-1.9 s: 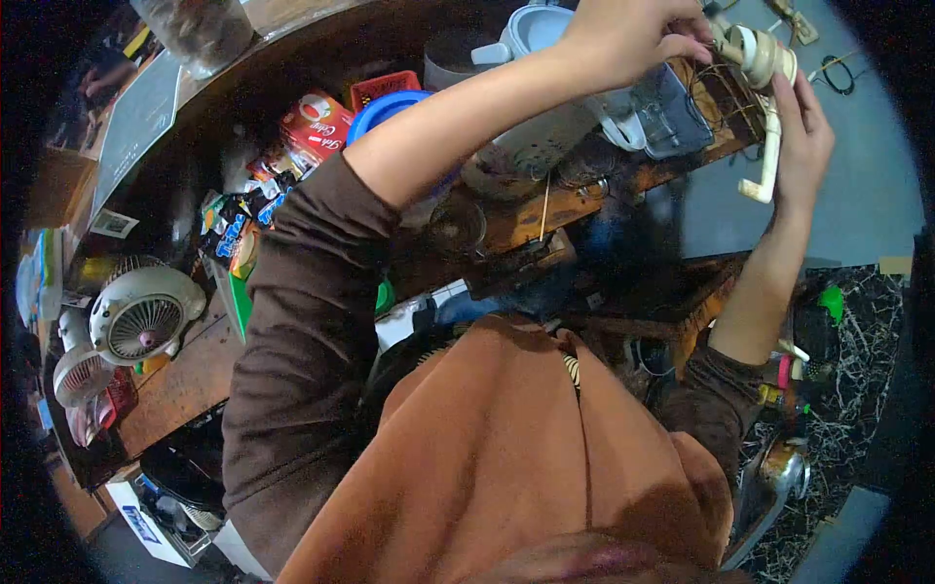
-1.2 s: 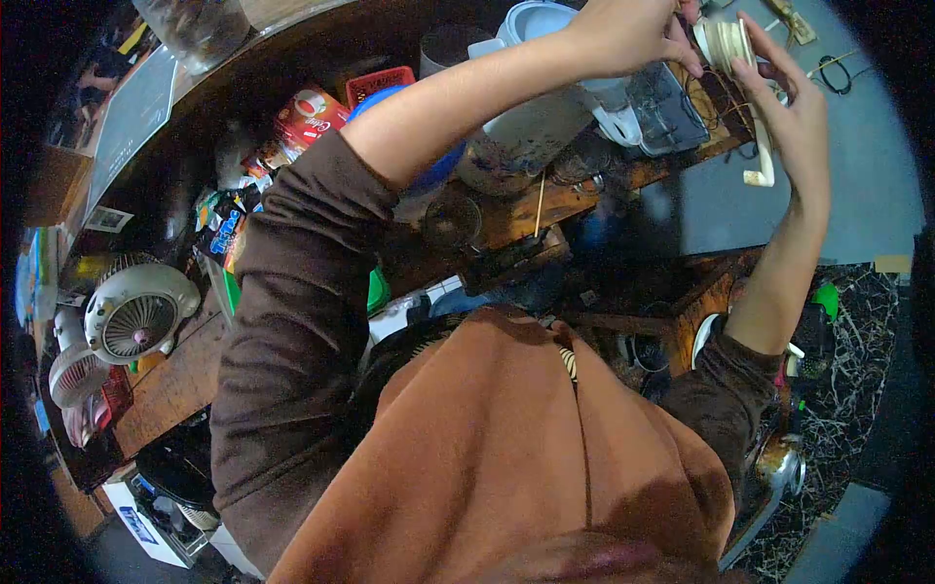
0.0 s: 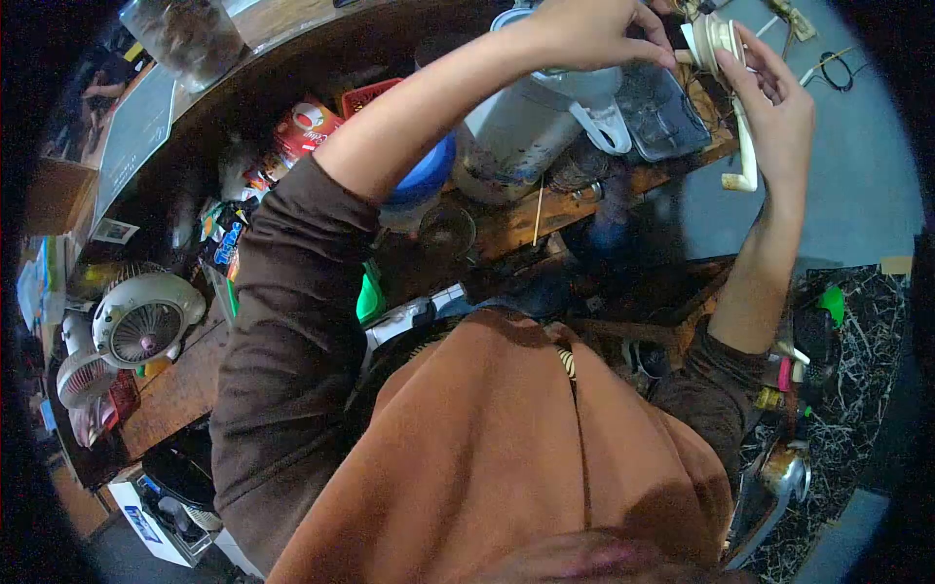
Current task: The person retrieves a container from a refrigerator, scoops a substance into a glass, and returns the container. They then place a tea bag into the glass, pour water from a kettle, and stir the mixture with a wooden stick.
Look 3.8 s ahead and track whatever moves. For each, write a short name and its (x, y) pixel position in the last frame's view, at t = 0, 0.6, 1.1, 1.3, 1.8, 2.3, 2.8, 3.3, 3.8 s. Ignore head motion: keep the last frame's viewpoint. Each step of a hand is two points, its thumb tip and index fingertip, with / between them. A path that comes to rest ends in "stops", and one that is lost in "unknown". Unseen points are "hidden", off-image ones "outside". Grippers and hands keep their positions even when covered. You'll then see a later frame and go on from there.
cream thermos stopper with spout and tube: (714, 44) (726, 44) (722, 41) (720, 39) (725, 48) (702, 41) (632, 19) (635, 16) (649, 20)
left hand: (658, 57)/(657, 45) outside (637, 24)/(618, 9) (649, 44)/(640, 33) (661, 47)/(660, 41) (643, 58)/(632, 50) (568, 12)/outside (591, 39)/(586, 27) (602, 40)/(589, 25)
right hand: (724, 55)/(733, 30) (738, 56)/(745, 31) (733, 52)/(741, 28) (733, 49)/(740, 26) (738, 56)/(749, 34) (712, 46)/(722, 24) (636, 9)/outside (644, 6)/outside (662, 11)/outside

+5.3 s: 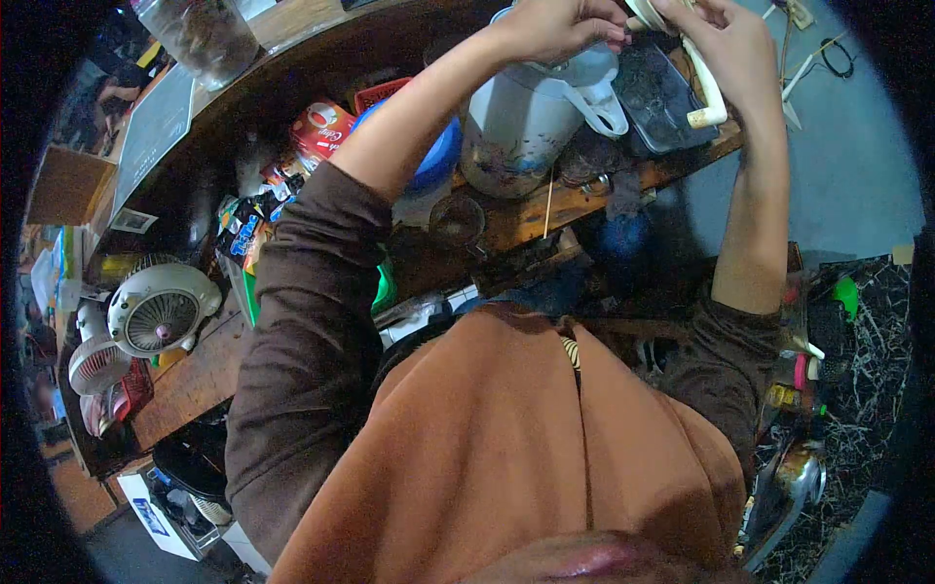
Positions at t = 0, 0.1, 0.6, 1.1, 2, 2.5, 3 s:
cream thermos stopper with spout and tube: (657, 12) (657, 11) (636, 11) (587, 15) (554, 53) (552, 50) (563, 54)
left hand: (617, 33)/(609, 23) (629, 36)/(625, 37) (601, 34)/(599, 31) outside (530, 41)/(537, 37) (527, 45)/(523, 40) (557, 7)/outside
right hand: outside outside outside (586, 10)/(603, 4) (558, 56)/(571, 41) (554, 61)/(574, 44) outside

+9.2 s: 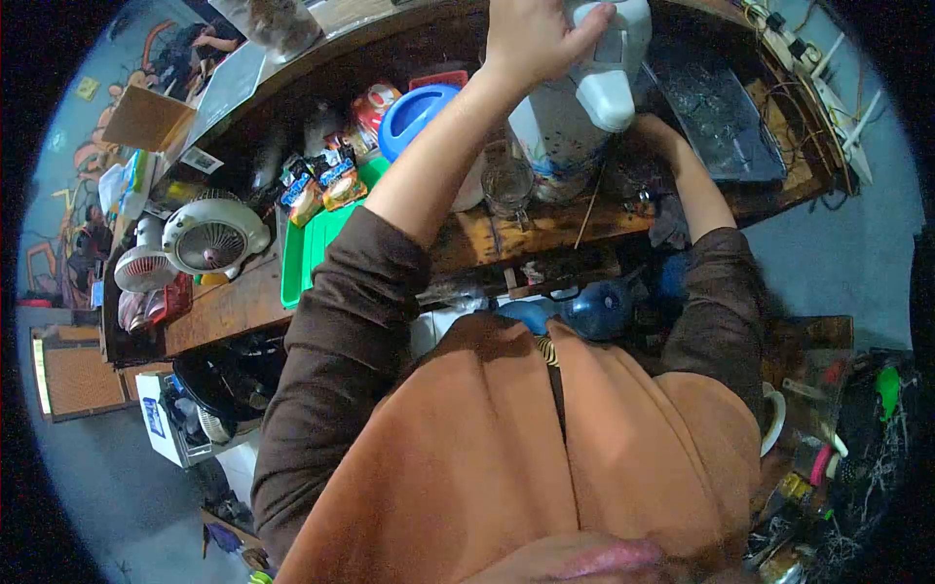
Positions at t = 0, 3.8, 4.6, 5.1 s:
white thermos lid: (606, 51) hidden (604, 80) (604, 80)
clear glass mug: hidden hidden (460, 241) (447, 225)

